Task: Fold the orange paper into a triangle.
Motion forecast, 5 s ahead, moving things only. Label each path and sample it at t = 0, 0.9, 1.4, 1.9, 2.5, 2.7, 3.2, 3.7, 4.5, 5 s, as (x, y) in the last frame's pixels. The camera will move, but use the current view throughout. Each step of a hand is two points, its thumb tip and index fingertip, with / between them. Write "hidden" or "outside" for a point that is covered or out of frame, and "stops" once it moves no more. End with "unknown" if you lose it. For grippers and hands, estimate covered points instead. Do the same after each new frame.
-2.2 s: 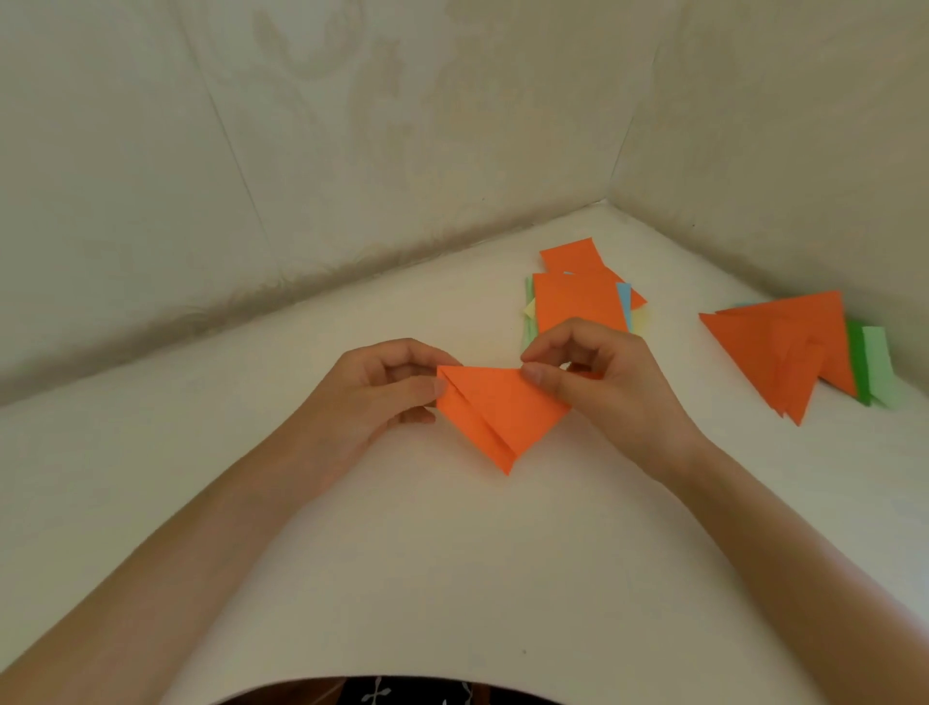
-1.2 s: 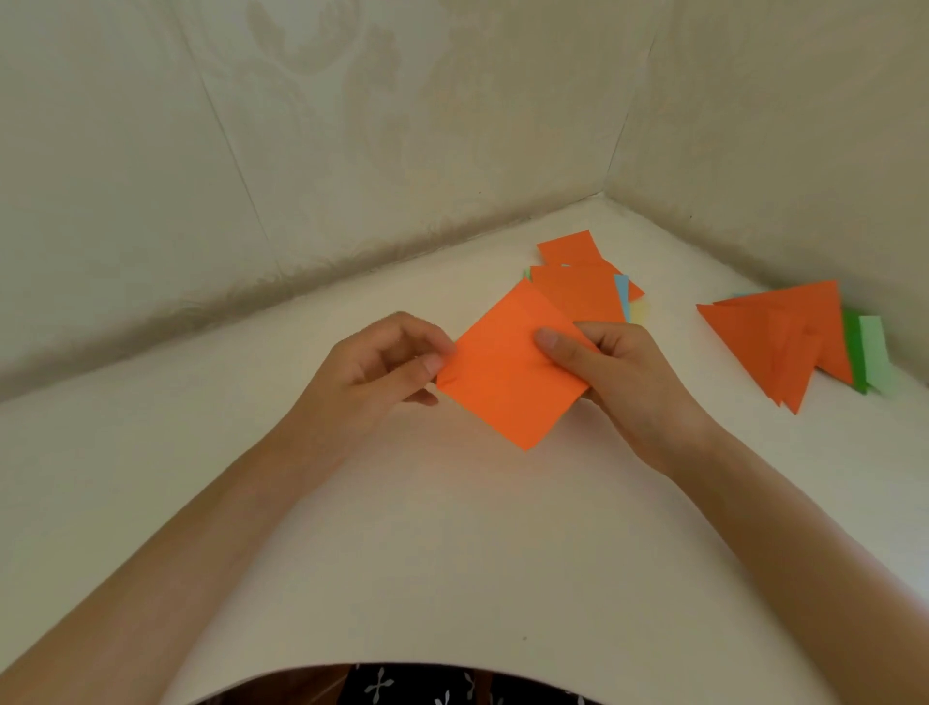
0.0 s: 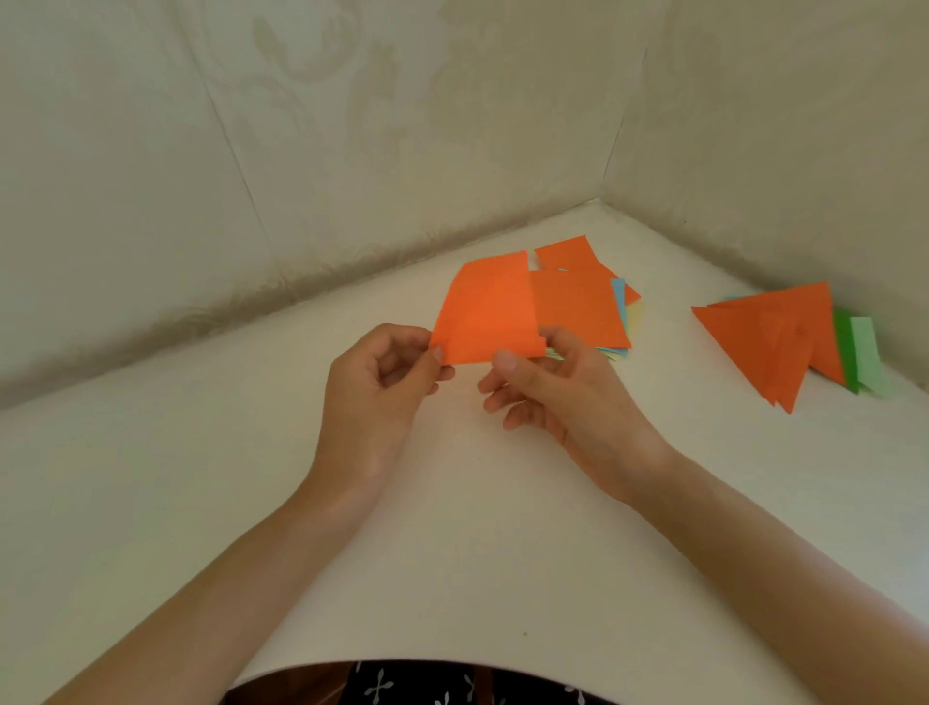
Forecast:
orange paper sheet: (491, 311) (486, 326) (482, 342) (515, 382) (508, 415) (499, 421) (494, 440) (503, 415) (506, 411) (495, 362)
left hand: (440, 350)/(444, 345) (437, 324)/(482, 363) (477, 368)/(483, 399) (448, 355)/(459, 366) (501, 393)/(508, 357) (481, 371)/(503, 368) (478, 383)/(495, 395) (488, 397)/(493, 392) (477, 404)/(488, 386) (456, 376)/(446, 303)
right hand: (492, 358)/(497, 343) (526, 337)/(517, 374) (504, 360)/(494, 379) (528, 343)/(538, 383) (510, 361)/(526, 403) (503, 365)/(516, 404) (492, 379)/(513, 418) (524, 372)/(509, 403) (500, 386)/(505, 392) (521, 354)/(512, 363)

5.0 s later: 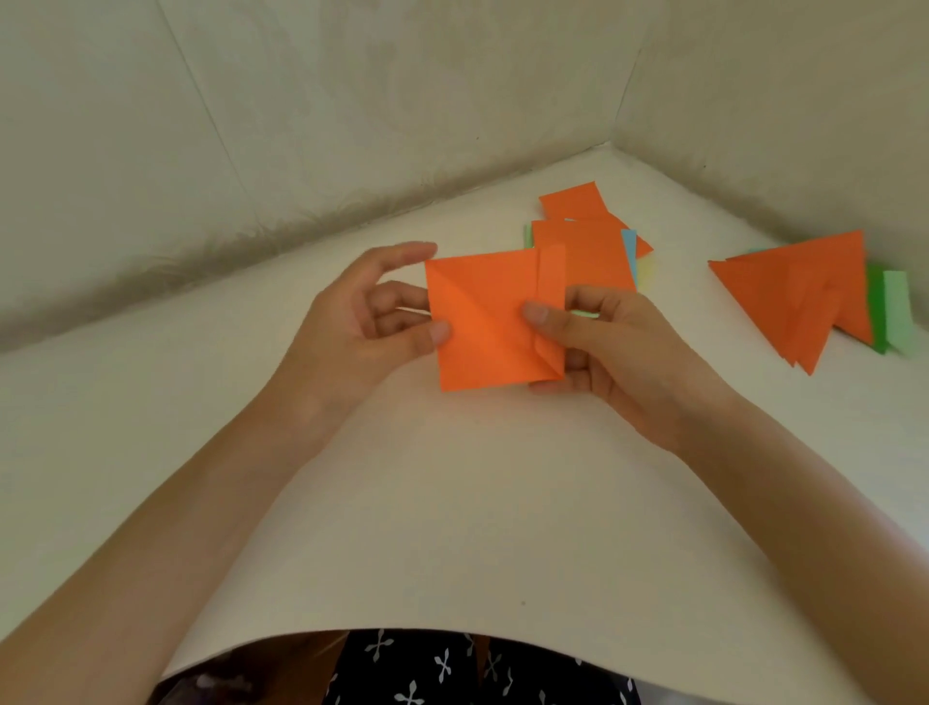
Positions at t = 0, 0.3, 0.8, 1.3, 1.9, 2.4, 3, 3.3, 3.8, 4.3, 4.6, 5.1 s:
orange paper sheet: (495, 318) (467, 324) (519, 361) (504, 385) (502, 421) (501, 426) (493, 429) (492, 427) (488, 423) (498, 435) (505, 445) (499, 432)
left hand: (452, 333)/(440, 251) (431, 327)/(421, 237) (468, 321)/(456, 326) (480, 339)/(476, 345) (494, 355)/(494, 361) (496, 365)/(492, 372) (486, 354)/(492, 352) (488, 353)/(496, 355) (485, 345)/(492, 353) (501, 355)/(500, 364) (505, 365)/(508, 377) (500, 364)/(503, 379)
right hand: (524, 309)/(514, 320) (509, 342)/(517, 366) (518, 306)/(523, 312) (511, 325)/(505, 336) (494, 342)/(496, 351) (501, 328)/(501, 363) (498, 364)/(486, 379) (498, 362)/(485, 374) (495, 357)/(483, 368) (508, 330)/(488, 331) (493, 351)/(493, 351) (522, 306)/(507, 346)

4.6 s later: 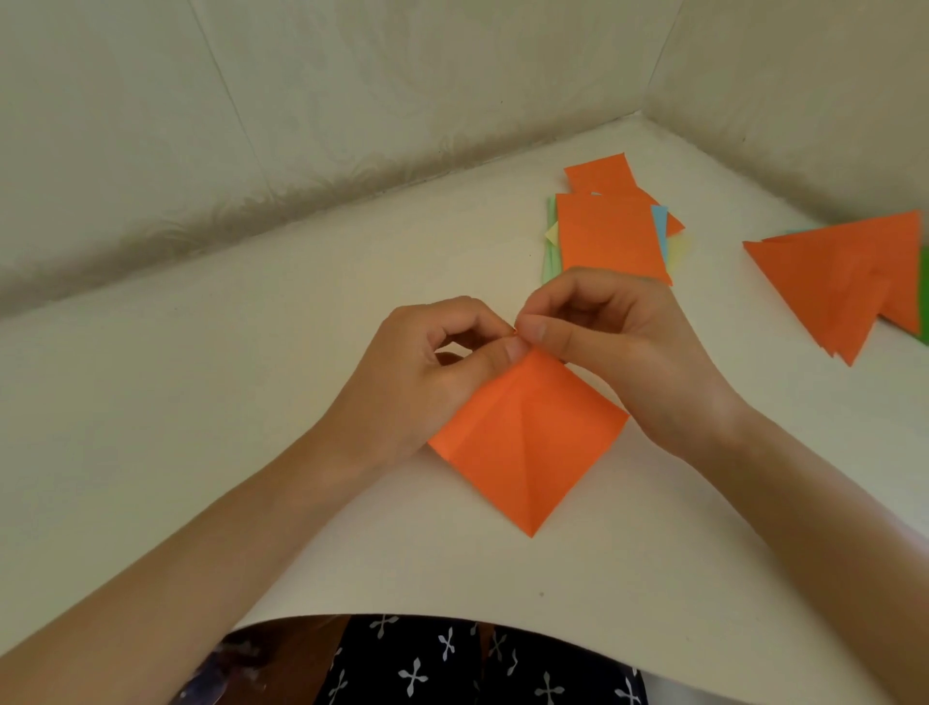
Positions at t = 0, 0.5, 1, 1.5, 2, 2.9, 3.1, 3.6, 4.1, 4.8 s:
orange paper sheet: (527, 430) (519, 416) (534, 378) (536, 353) (518, 381) (512, 314) (518, 288) (491, 293) (536, 344) (520, 397)
left hand: (530, 346)/(533, 358) (523, 344)/(526, 360) (513, 317)/(524, 331) (474, 285)/(490, 306) (476, 331)/(491, 324) (459, 302)/(472, 289) (482, 291)/(475, 242) (457, 279)/(430, 266) (491, 317)/(489, 318) (517, 331)/(515, 351)
right hand: (517, 330)/(517, 330) (549, 282)/(532, 326) (543, 290)/(545, 301) (569, 275)/(562, 283) (542, 333)/(540, 325) (566, 320)/(559, 309) (573, 315)/(574, 305) (551, 342)/(521, 340) (547, 305)/(538, 326) (516, 346)/(517, 368)

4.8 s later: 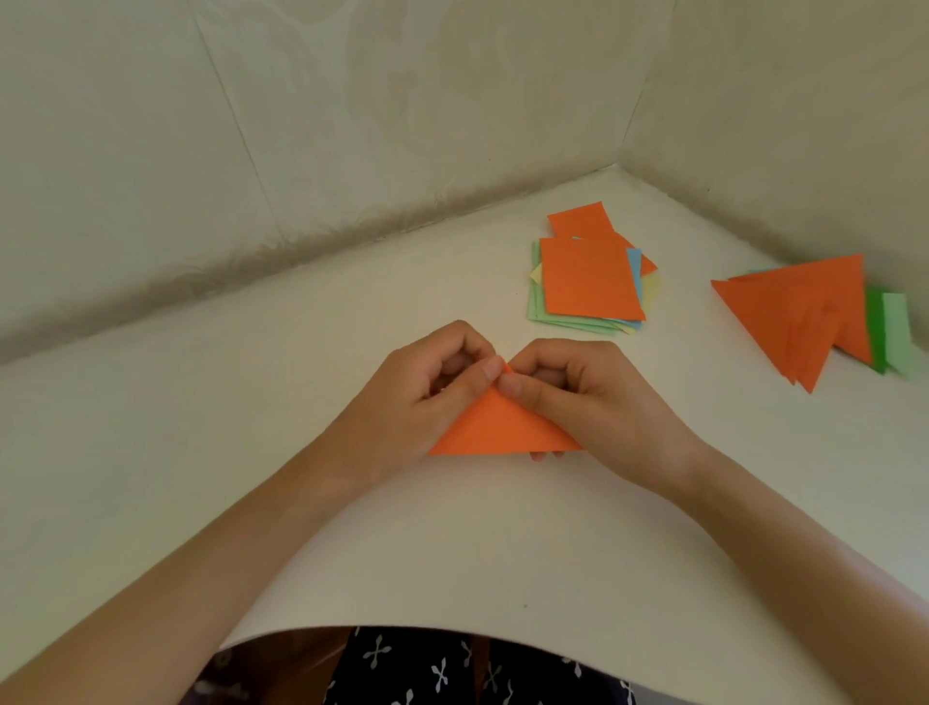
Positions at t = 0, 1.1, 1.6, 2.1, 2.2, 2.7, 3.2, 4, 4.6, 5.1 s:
orange paper sheet: (504, 422) (505, 351) (673, 287) (747, 310) (739, 314) (764, 310) (739, 353) stops
orange paper sheet: (589, 279) (589, 279) (589, 279) (589, 279) (589, 279) (589, 279) (581, 287) (528, 375) (533, 363) (522, 361)
left hand: (500, 362)/(499, 380) (477, 334)/(476, 363) (505, 310)/(508, 318) (582, 361)/(576, 357) (583, 366)/(577, 361) (559, 341)/(560, 340) (500, 344)/(506, 349) (532, 419)/(519, 423) (520, 346)/(497, 365) (503, 354)/(478, 382)
right hand: (501, 375)/(501, 396) (537, 331)/(531, 360) (717, 289)/(716, 293) (801, 325)/(774, 315) (776, 355)/(745, 348) (791, 343)/(759, 315) (614, 321)/(593, 311) (568, 419)/(557, 407) (566, 366)/(583, 377) (560, 355)/(595, 372)

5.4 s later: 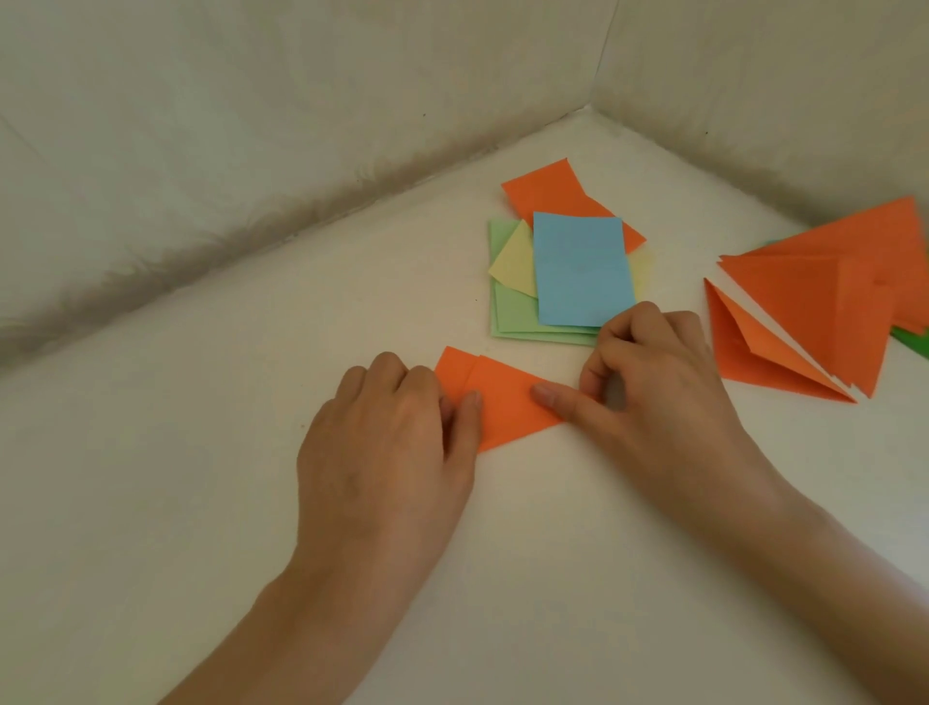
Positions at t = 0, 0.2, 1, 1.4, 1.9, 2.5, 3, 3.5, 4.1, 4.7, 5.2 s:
orange paper sheet: (491, 398) (490, 399) (488, 390) (495, 395) (471, 406) (480, 399) (481, 399) (572, 424) (538, 458) (506, 454) (480, 471)
left hand: (465, 396)/(431, 441) (462, 404)/(433, 440) (467, 461)/(511, 425) (471, 468)/(505, 438) (388, 532)/(416, 460) (472, 519)/(479, 459) (466, 521)/(470, 465) (410, 505)/(396, 467) (522, 475)/(492, 430) (463, 449)/(490, 405) (477, 409)/(483, 409)
right hand: (534, 389)/(584, 405) (534, 392)/(581, 403) (533, 387)/(590, 382) (606, 366)/(573, 354) (660, 414)/(558, 393) (631, 451)/(523, 404) (675, 423)/(575, 371) (625, 540)/(581, 469) (544, 353)/(520, 322) (506, 388)/(489, 339) (483, 396)/(471, 380)

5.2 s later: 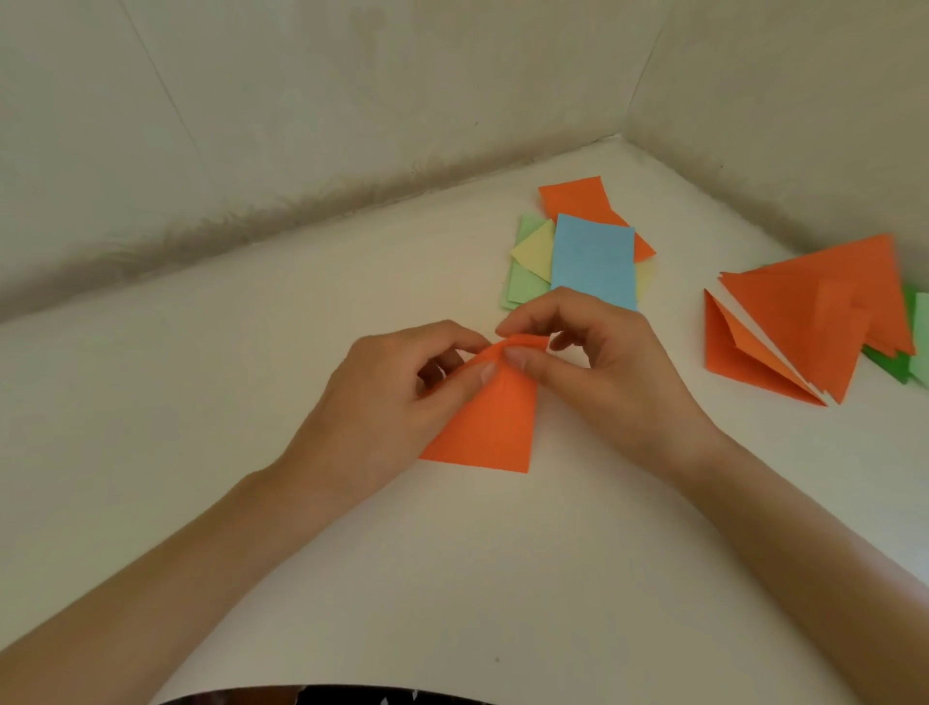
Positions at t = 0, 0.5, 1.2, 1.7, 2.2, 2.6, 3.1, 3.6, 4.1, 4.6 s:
orange paper sheet: (492, 416) (481, 434) (470, 435) (492, 426) (493, 429) (491, 437) (486, 442) (499, 389) (475, 356) (454, 340)
left hand: (498, 356)/(502, 362) (485, 337)/(494, 371) (488, 335)/(497, 364) (498, 345)/(500, 338) (497, 345)/(499, 346) (494, 345)/(497, 345) (486, 344)/(494, 351) (502, 355)/(489, 316) (519, 404)/(484, 367) (468, 363)/(451, 357)
right hand: (503, 349)/(496, 331) (508, 344)/(508, 332) (522, 346)/(499, 336) (514, 347)/(511, 343) (508, 351)/(510, 347) (505, 351)/(503, 350) (506, 347)/(498, 352) (532, 321)/(537, 304) (509, 357)/(500, 355) (513, 359)/(503, 340)

